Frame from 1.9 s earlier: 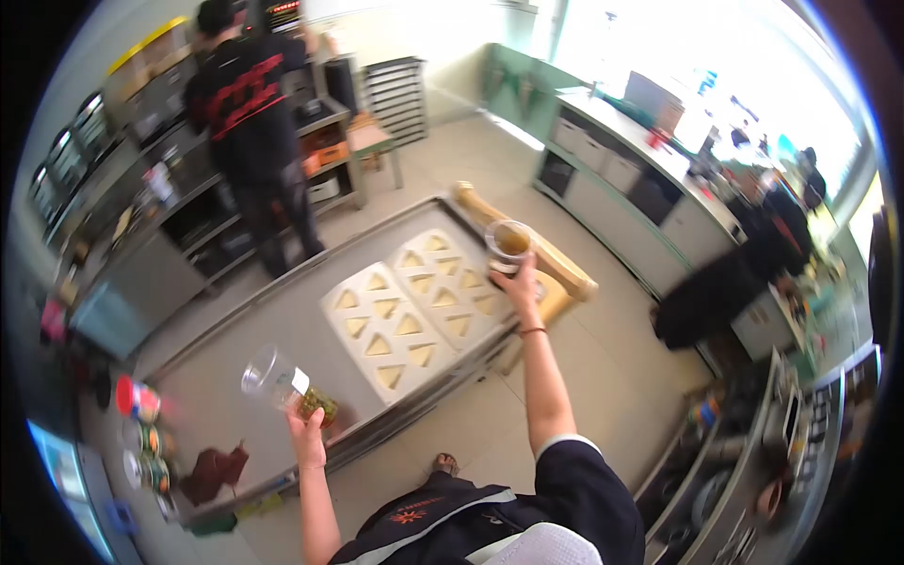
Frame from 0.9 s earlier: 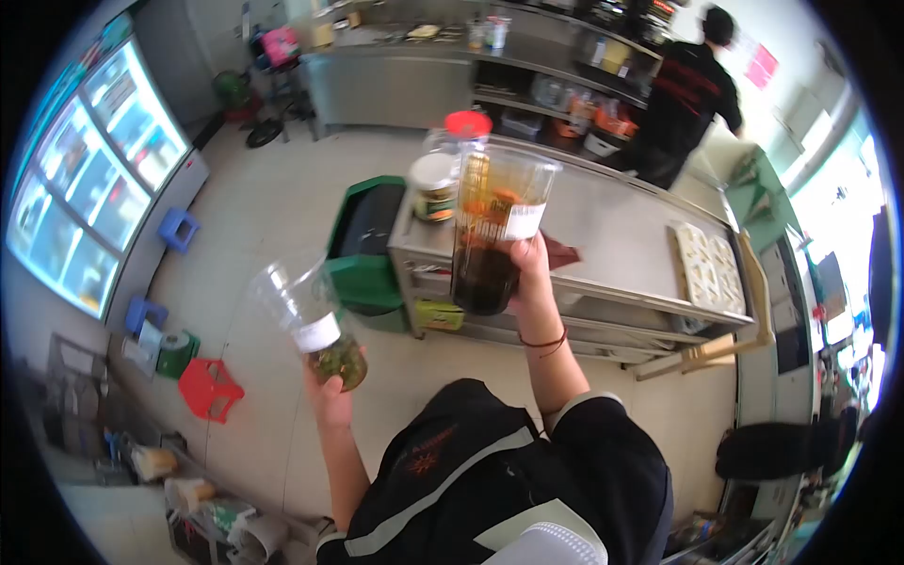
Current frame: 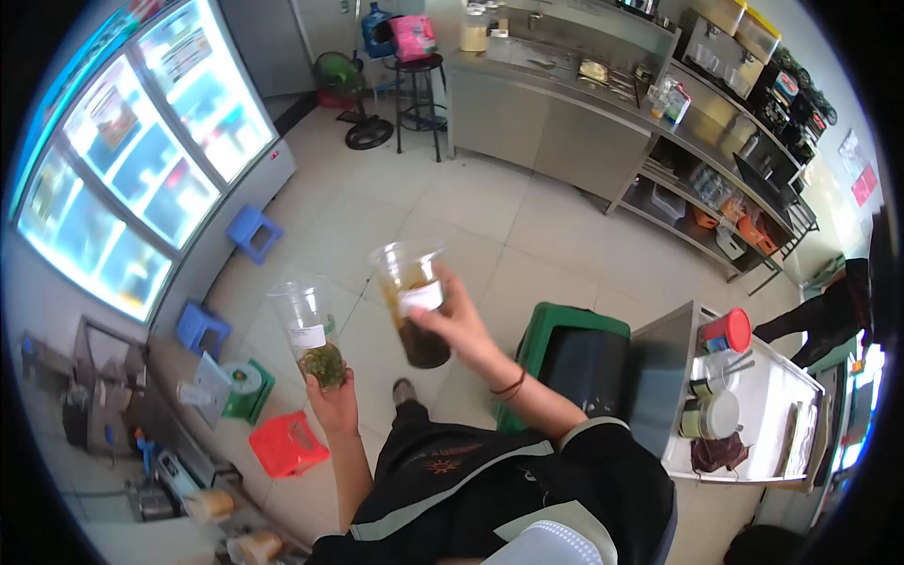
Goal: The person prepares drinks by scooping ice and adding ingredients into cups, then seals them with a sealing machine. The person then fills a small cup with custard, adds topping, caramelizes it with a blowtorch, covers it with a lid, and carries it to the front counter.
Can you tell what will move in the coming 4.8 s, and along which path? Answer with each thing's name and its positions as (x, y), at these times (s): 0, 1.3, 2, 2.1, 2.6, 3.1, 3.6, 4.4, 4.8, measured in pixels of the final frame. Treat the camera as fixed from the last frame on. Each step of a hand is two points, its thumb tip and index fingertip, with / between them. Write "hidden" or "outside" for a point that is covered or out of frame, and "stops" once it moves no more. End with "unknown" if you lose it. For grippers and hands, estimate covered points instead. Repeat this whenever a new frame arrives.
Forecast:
clear plastic cup with green fruit pieces: (311, 336) (523, 38) (523, 38) (524, 36) (520, 31) (509, 27) (512, 29) (523, 27) (535, 25)
clear plastic cup with dark syrup: (417, 304) (530, 7) (535, 11) (536, 8) (538, 0) (526, 1) (526, 1) outside outside
metal ice scoop: hidden (535, 26) (541, 70) (546, 65) (541, 75) (537, 84) (559, 34) (536, 68) (536, 68)
left hand: (308, 373)/(315, 352) (510, 43)/(524, 47) (510, 38)/(522, 44) (513, 36)/(525, 43) (510, 31)/(520, 36) (505, 29)/(511, 35) (508, 31)/(509, 37) (518, 32)/(525, 34) (529, 29)/(537, 35)
right hand: (417, 307)/(432, 269) (521, 43)/(540, 40) (548, 68)/(550, 72) (551, 60)/(554, 62) (543, 83)/(544, 86) (551, 72)/(552, 76) (569, 18)/(571, 19) (540, 30)/(547, 20) (550, 18)/(558, 8)

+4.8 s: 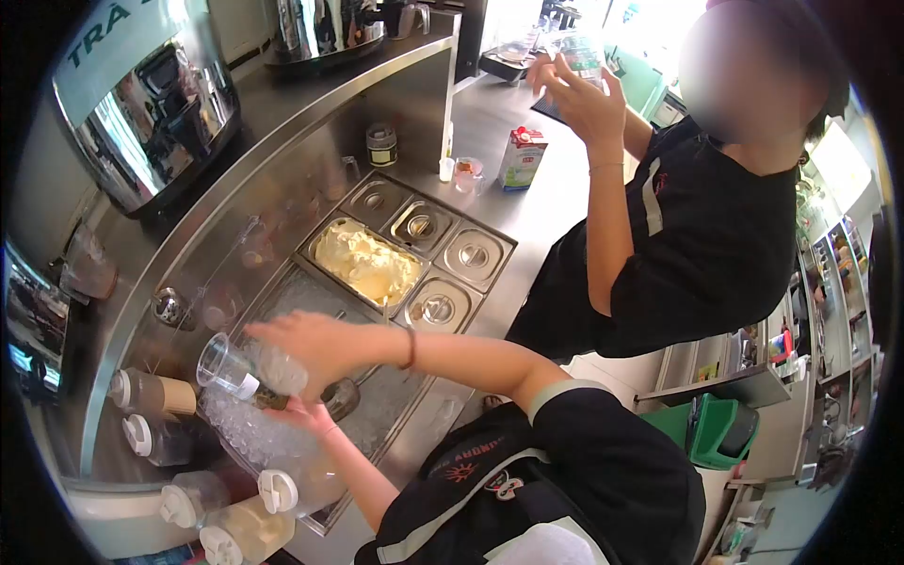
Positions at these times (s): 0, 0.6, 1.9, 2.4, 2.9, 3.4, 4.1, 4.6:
clear plastic cup with green fruit pieces: (237, 374) (288, 416) (280, 421) (262, 409) (265, 398) (270, 373) (243, 420) (264, 420)
clear plastic cup with dark syrup: (282, 373) (505, 220) (540, 140) stops
left hand: (264, 408)/(267, 379) (316, 463)/(301, 428) (315, 464)/(295, 438) (287, 450)/(292, 420) (291, 427)/(292, 402) (297, 409)/(298, 379) (268, 455)/(268, 426) (305, 447)/(278, 417)
right hand: (314, 395)/(254, 326) (495, 226)/(515, 188) (468, 426)/(470, 422) (490, 243)/(486, 211) (598, 244)/(597, 239) (569, 257)/(567, 248) (525, 278)/(518, 261) (442, 376)/(420, 359)

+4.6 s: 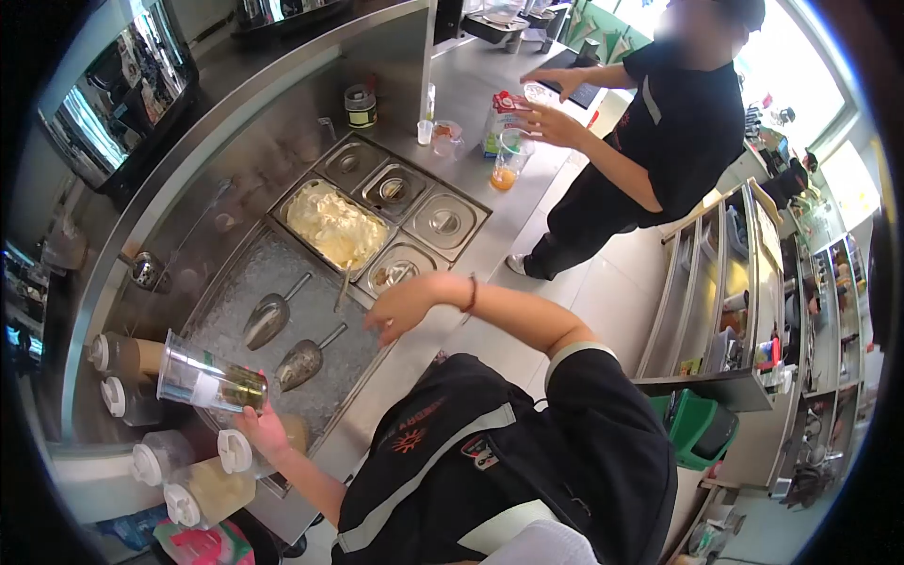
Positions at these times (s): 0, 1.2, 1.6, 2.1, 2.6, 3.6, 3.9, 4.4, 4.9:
clear plastic cup with green fruit pieces: (212, 381) (219, 398) (224, 408) (231, 435) (233, 370) (232, 395) (224, 403) (219, 438) (256, 448)
small clear measuring jug: (446, 138) (410, 148) (268, 44) (51, 252) stops
left hand: (245, 410)/(228, 380) (243, 416)/(238, 392) (251, 427)/(242, 402) (255, 451)/(244, 429) (257, 394)/(254, 369) (271, 417)/(248, 407) (261, 423)/(228, 419) (260, 449)/(232, 454) (280, 435)/(236, 444)
right hand: (383, 348)/(366, 328) (424, 143)/(420, 133) (302, 17)/(298, 6) (256, 54)/(272, 10) (437, 210)/(436, 189) (354, 346)/(345, 339) (320, 387)/(308, 378) (310, 362)/(333, 357) (306, 359)/(314, 350)

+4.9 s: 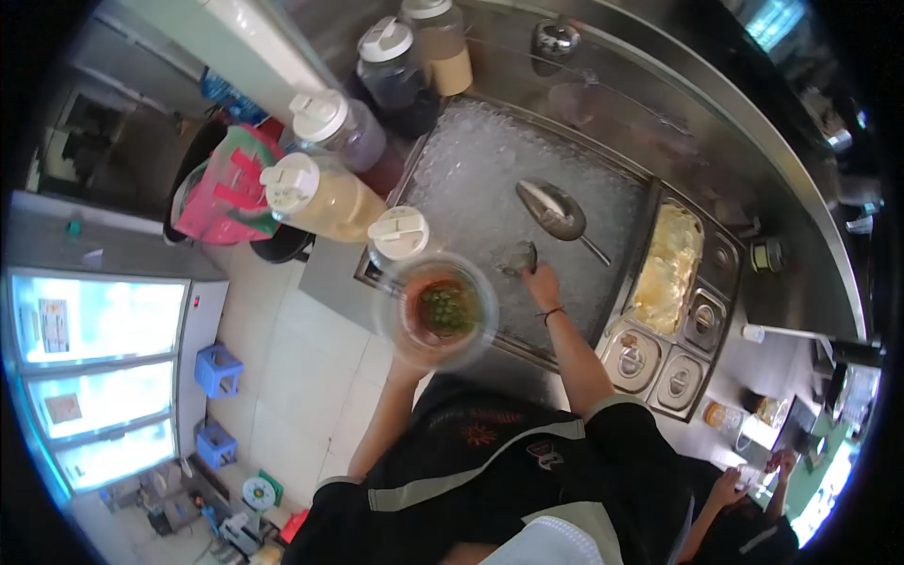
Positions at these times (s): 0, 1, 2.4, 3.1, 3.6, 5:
clear plastic cup with green fruit pieces: (439, 309) (531, 254) (804, 169) hidden hidden hidden
metal ice scoop: (517, 260) (601, 251) hidden hidden (665, 93) (665, 93)
small clear measuring jug: hidden hidden hidden (773, 169) (746, 181) (751, 194)
left hand: (470, 338)/(434, 280) (527, 293)/(515, 248) (803, 278)/(792, 121) unknown
right hand: (524, 268)/(535, 272) (658, 260)/(673, 272) (812, 229)/(805, 237) (838, 251)/(838, 244) (814, 248)/(815, 243) (801, 251)/(804, 248)

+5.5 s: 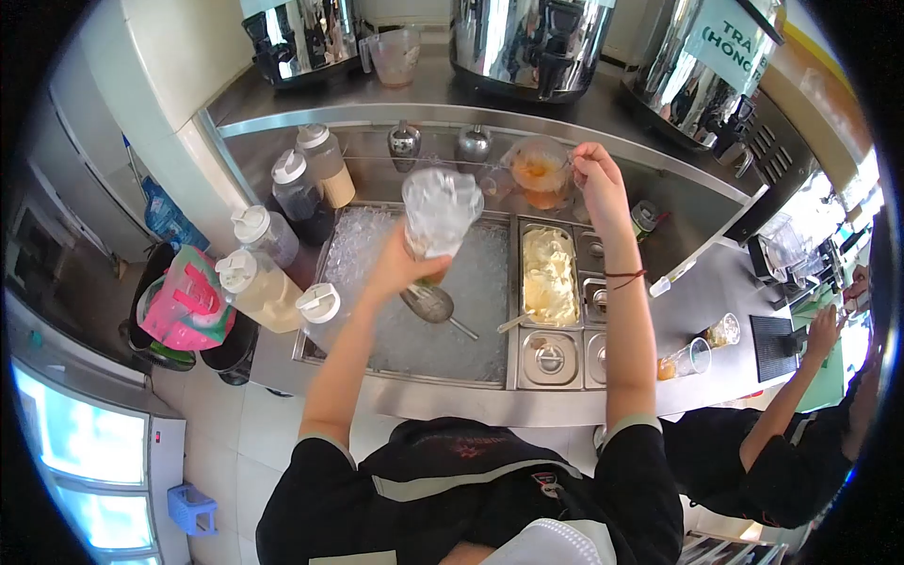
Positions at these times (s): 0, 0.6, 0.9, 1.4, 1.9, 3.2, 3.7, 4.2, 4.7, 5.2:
clear plastic cup with green fruit pieces: (438, 223) (488, 265) (518, 252) (551, 229) (486, 293) (561, 259) (568, 254) (594, 229) (588, 242) (605, 225)
small clear measuring jug: (541, 172) (520, 240) (569, 210) (628, 99) (616, 101) stops
square steel pan lid: hidden hidden hidden (626, 235) (604, 243) (606, 300) stops
small long-handled spoon: hidden hidden hidden hidden (662, 214) (650, 212) (659, 210) (613, 260) (617, 250) (644, 214)
left hand: (449, 261)/(432, 217) (490, 305)/(481, 264) (524, 298)/(516, 252) (564, 285)/(556, 235) (512, 328)/(492, 279) (576, 294)/(571, 263) (578, 288)/(574, 253) (603, 257)/(595, 226) (593, 267)/(589, 245) (612, 248)/(603, 225)
right hand: (577, 160)/(575, 155) (528, 225)/(528, 220) (579, 230)/(583, 219) (653, 94)/(658, 90) (607, 265)/(604, 262) (649, 206)/(655, 207) (663, 210)/(662, 203) (617, 256)/(616, 252) (637, 250)/(634, 250) (660, 230)/(659, 225)

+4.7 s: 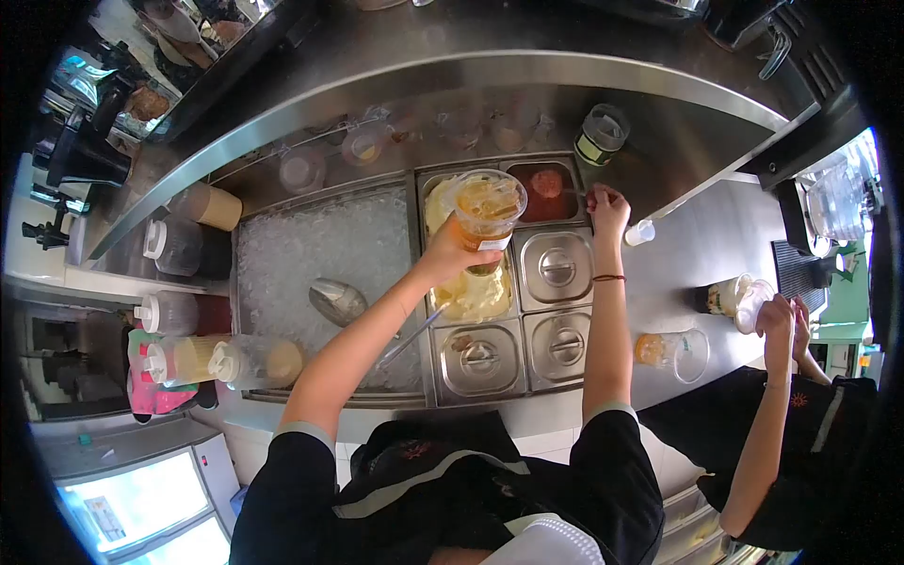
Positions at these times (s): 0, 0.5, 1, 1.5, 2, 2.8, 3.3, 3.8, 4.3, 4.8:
clear plastic cup with green fruit pieces: (487, 215) (521, 173) (475, 173) (284, 309) (189, 378) (246, 353) (252, 326) (271, 309) (242, 298) (250, 377)
metal ice scoop: (339, 301) (339, 301) (339, 301) (340, 304) (341, 308) (320, 288) (329, 290) (334, 298) (313, 283) (347, 342)
small long-handled spoon: (565, 189) (567, 165) (616, 126) hidden hidden hidden hidden hidden hidden hidden
left hand: (498, 257)/(493, 216) (536, 210)/(520, 171) (498, 221)/(488, 175) (320, 362)/(307, 296) (215, 423)/(198, 356) (269, 371)/(258, 352) (270, 342)/(262, 327) (288, 327)/(268, 305) (268, 311)/(252, 288) (296, 381)/(277, 346)
right hand: (596, 187)/(591, 187) (602, 196)/(599, 186) (626, 130)/(630, 120) (337, 317)/(335, 280) (343, 332)/(360, 329) (324, 320)/(332, 297) (317, 338)/(331, 311) (307, 338)/(316, 307) (318, 345)/(334, 338) (253, 420)/(196, 345)

